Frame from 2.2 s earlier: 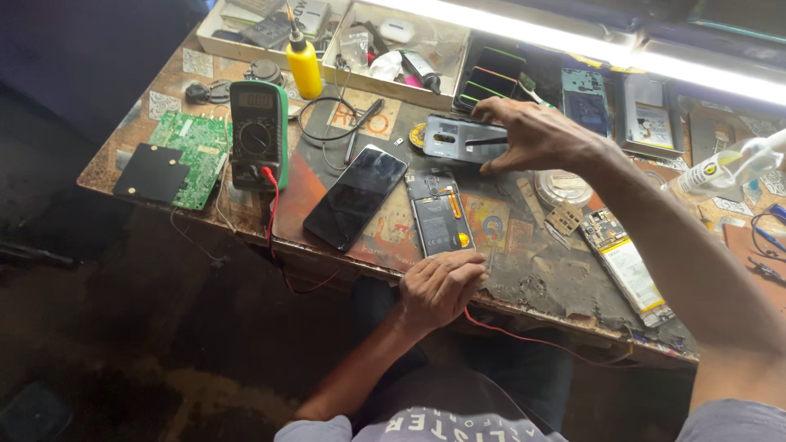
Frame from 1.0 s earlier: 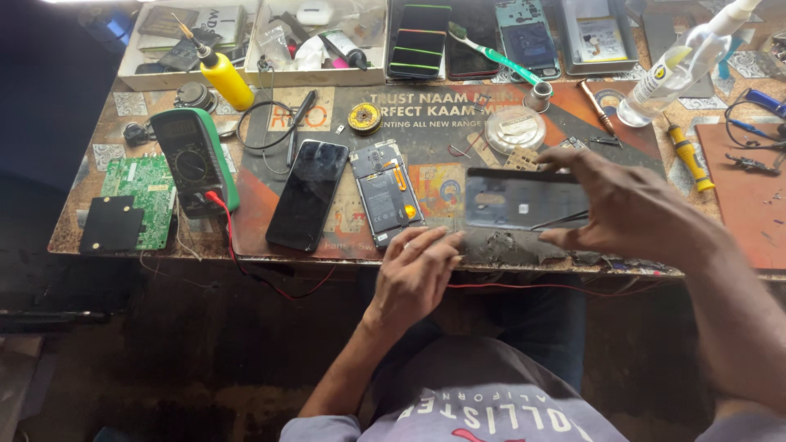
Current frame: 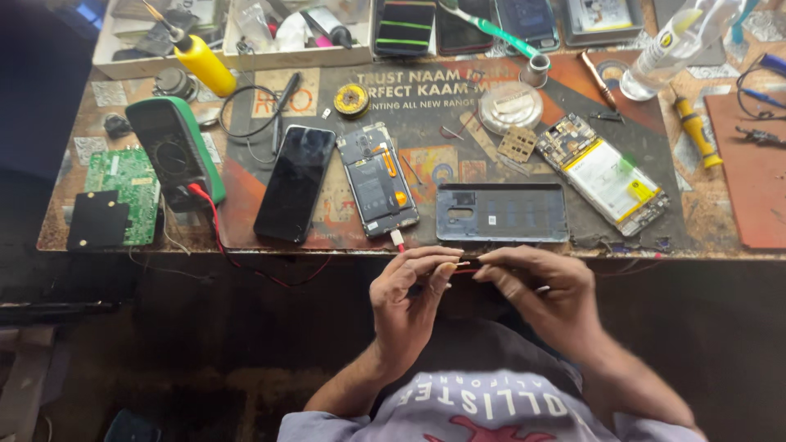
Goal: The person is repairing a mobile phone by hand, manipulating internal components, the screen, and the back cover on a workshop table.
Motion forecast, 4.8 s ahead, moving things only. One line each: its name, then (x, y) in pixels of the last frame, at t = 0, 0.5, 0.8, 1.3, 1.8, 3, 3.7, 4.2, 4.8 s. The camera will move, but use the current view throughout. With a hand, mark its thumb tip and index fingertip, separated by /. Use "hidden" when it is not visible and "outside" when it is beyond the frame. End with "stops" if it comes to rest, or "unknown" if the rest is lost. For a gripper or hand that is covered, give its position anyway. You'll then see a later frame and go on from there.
black tweezers: (506, 273) (508, 280) (511, 280) (512, 277) (516, 280) (529, 263) (544, 255) (521, 279) (526, 281)
tiny gold phone component: (463, 264) (471, 272) (476, 273) (471, 268) (471, 267) (481, 270) (485, 268) (485, 267) (485, 277)
left hand: (452, 266)/(454, 258) (463, 272)/(458, 265) (472, 273)/(467, 263) (464, 274)/(462, 263) (456, 267)/(457, 256) (478, 277)/(455, 268) (475, 267)/(450, 260) stops

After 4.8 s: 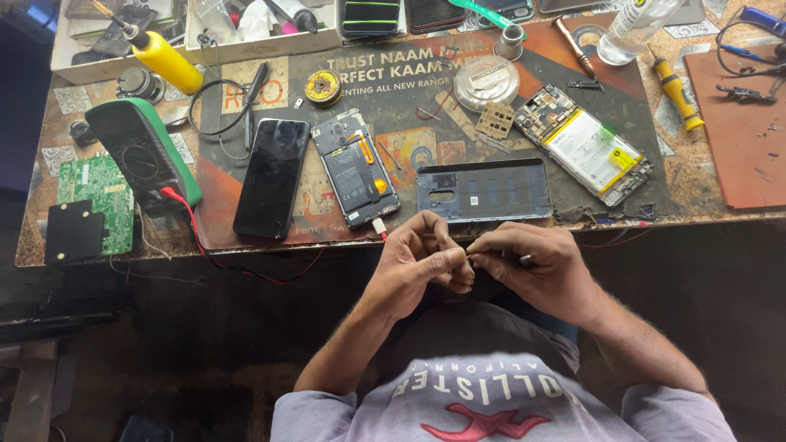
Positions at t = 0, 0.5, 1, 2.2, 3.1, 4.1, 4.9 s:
dark blue phone back cover: (483, 192) (483, 192) (483, 192) (483, 192) (483, 192) (464, 155) (478, 145)
black tweezers: (508, 258) (538, 246) (513, 265) (406, 55) (407, 64) stops
small thin metal blade: (494, 144) (494, 144) (494, 144) (494, 144) hidden hidden (503, 214)
left hand: (457, 248)/(448, 240) (462, 258)/(461, 250) (453, 249)/(458, 253) (449, 243)/(441, 241) (467, 230)/(464, 223) (474, 215)/(467, 211) (467, 219)/(468, 206)
right hand: (480, 258)/(477, 246) (486, 254)/(479, 248) (479, 259)/(477, 243) (418, 45)/(412, 53) (492, 144)/(503, 133) (540, 137)/(539, 126) (505, 223)/(506, 210)

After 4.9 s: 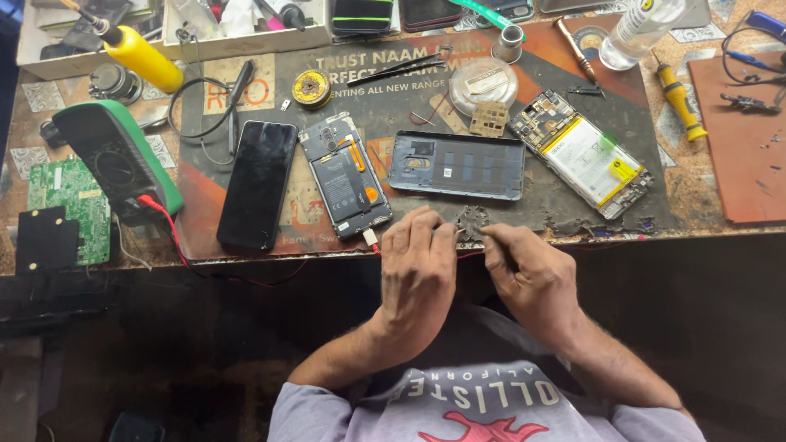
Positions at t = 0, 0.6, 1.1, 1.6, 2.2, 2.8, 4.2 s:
small thin metal blade: (484, 232) (570, 209) (558, 212) (551, 211) (548, 211) (536, 211) (544, 208)
left hand: (448, 237)/(448, 224) (515, 225)/(511, 220) (520, 208)/(522, 191) (523, 206)/(519, 193) (531, 202)/(525, 194) (526, 203)/(520, 195) (531, 206)/(522, 199)
right hand: (487, 241)/(487, 227) (570, 222)/(573, 207) (548, 230)/(556, 221) (546, 230)/(550, 212) (540, 227)/(543, 211) (531, 232)/(535, 212) (537, 227)/(541, 210)

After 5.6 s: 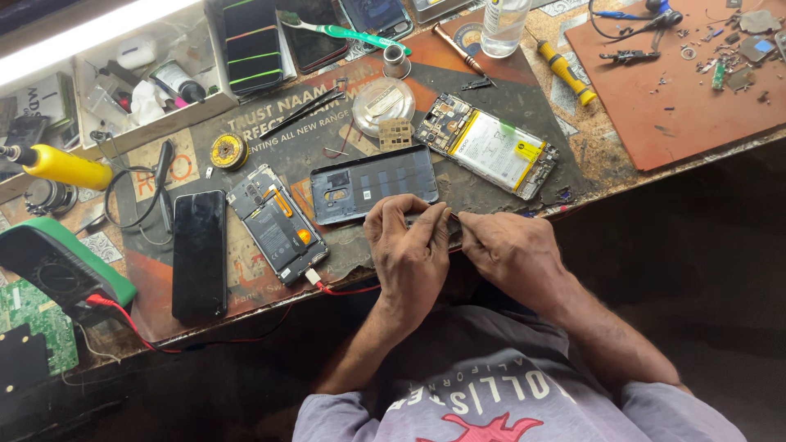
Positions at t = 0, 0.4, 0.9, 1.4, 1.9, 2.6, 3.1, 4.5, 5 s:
small thin metal blade: (456, 216) (456, 215) (454, 212) hidden hidden hidden hidden (478, 211) (459, 212)
left hand: (449, 213)/(439, 203) (446, 215)/(437, 205) (445, 232)/(438, 205) (450, 237)/(437, 208) (446, 253)/(434, 212) (451, 253)/(442, 213) (451, 256)/(442, 216) (444, 247)/(439, 210) (448, 247)/(437, 207)
right hand: (465, 234)/(464, 215) (466, 233)/(463, 213) (462, 234)/(462, 212) (462, 239)/(459, 214) (457, 248)/(454, 212) (460, 256)/(457, 214) (462, 257)/(457, 216) (487, 218)/(495, 214) (470, 223)/(474, 209)

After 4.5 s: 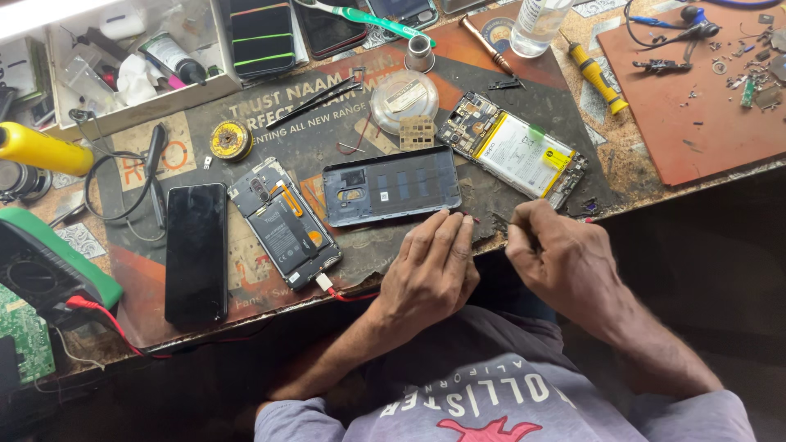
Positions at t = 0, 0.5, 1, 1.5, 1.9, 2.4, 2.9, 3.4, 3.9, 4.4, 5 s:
small thin metal blade: (504, 220) (484, 219) (481, 222) stops
left hand: (467, 255)/(465, 217) (471, 255)/(463, 214) (473, 256)/(460, 217) (475, 256)/(460, 216) (475, 259)/(462, 227) (479, 261)/(465, 231) (484, 260)/(462, 218) (464, 254)/(463, 213) (460, 250)/(462, 219) stops
right hand: (512, 227)/(521, 224) (495, 232)/(500, 217) (495, 236)/(493, 218) (498, 243)/(494, 223) (496, 247)/(489, 224) (496, 248)/(486, 222) (495, 247)/(491, 224) (493, 243)/(491, 221) (490, 240)/(491, 221) (491, 246)/(483, 220) (489, 244)/(487, 225)

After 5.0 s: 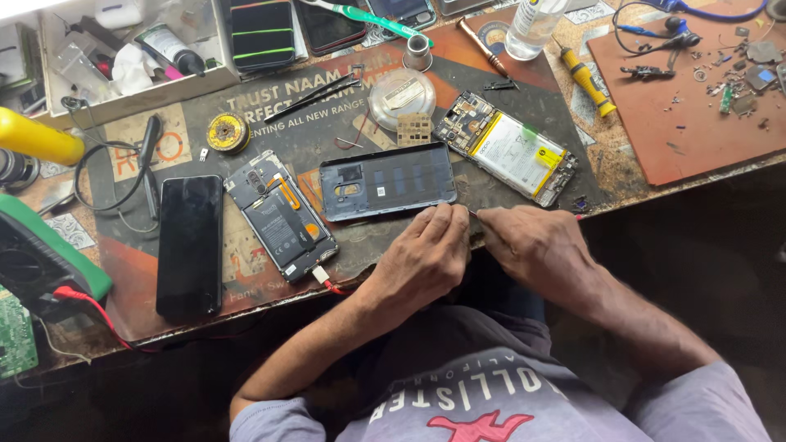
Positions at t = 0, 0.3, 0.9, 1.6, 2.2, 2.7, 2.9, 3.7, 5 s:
left hand: (457, 241)/(457, 217) (461, 243)/(459, 216) (458, 230)/(457, 209) (441, 256)/(439, 241) (417, 294)/(408, 279) (412, 240)/(403, 228) (407, 236)/(402, 227) (409, 238)/(406, 218) (455, 212)/(447, 215)
right hand: (486, 235)/(485, 217) (508, 245)/(486, 215) (496, 219)/(498, 209) (488, 226)/(484, 206) (475, 220)/(484, 218) (419, 249)/(423, 229) (416, 244)/(414, 225) (425, 234)/(418, 220) (502, 184)/(500, 185)

